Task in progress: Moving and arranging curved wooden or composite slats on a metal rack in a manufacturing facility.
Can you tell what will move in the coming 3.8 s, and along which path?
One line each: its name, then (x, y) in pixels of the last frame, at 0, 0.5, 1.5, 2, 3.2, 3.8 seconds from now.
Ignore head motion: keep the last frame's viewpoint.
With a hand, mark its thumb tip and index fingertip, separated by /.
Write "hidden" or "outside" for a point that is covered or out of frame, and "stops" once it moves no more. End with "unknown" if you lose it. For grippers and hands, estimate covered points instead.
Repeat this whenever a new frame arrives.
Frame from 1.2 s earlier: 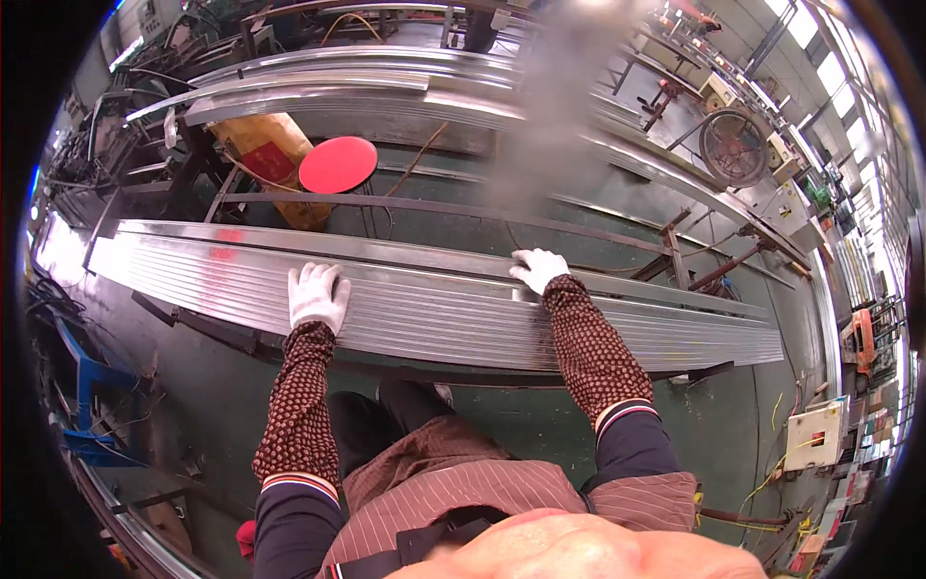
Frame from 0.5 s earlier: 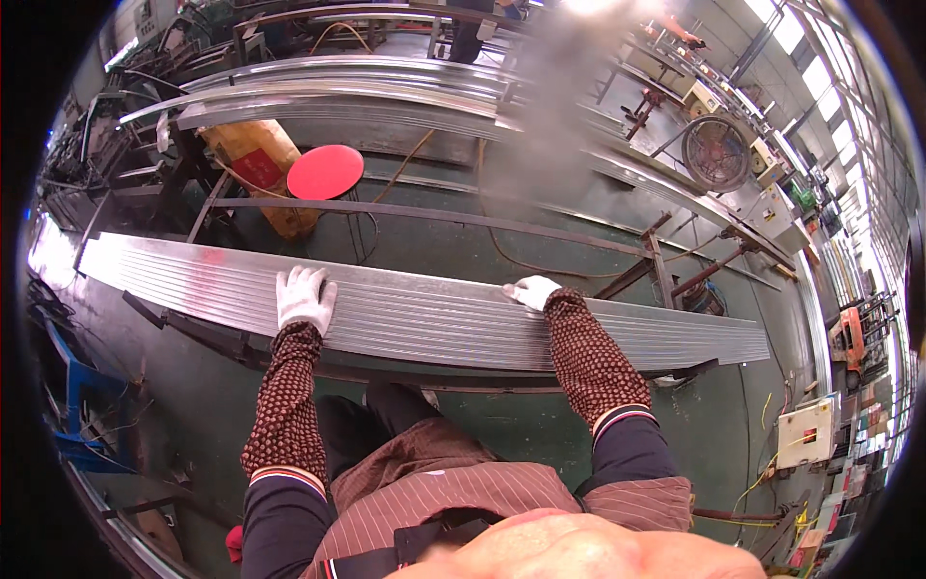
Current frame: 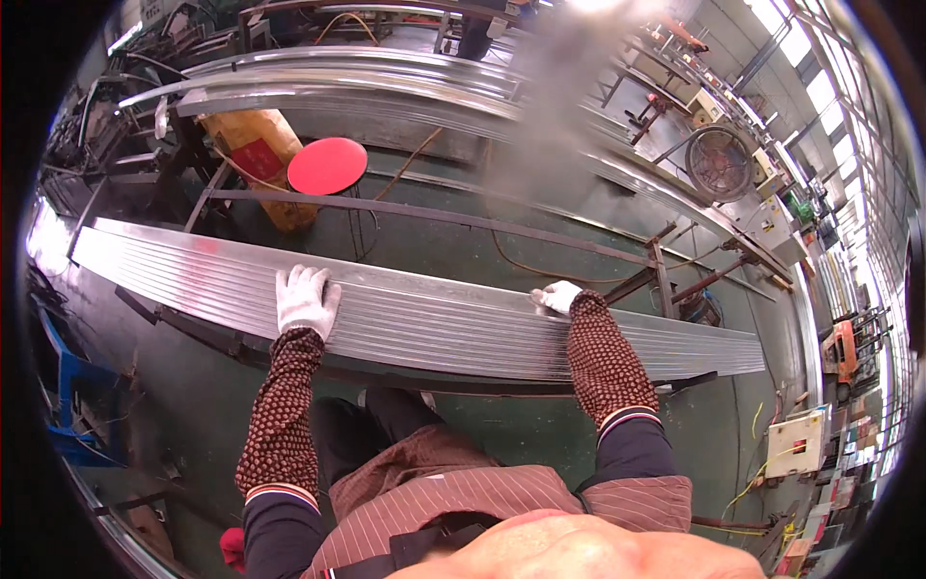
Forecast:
long silver metal slat: (434, 287) (397, 273) (414, 287) (418, 287) (431, 311) (431, 311)
left hand: (334, 288)/(324, 274) (338, 284)/(326, 269) (322, 300)/(317, 289) (340, 344)/(333, 325) (347, 288)/(340, 282) (379, 286)/(351, 285)
right hand: (523, 293)/(537, 304) (502, 282)/(514, 295) (488, 281)/(502, 296) (487, 282)/(502, 295) (475, 301)/(492, 318) (582, 477)/(587, 473)

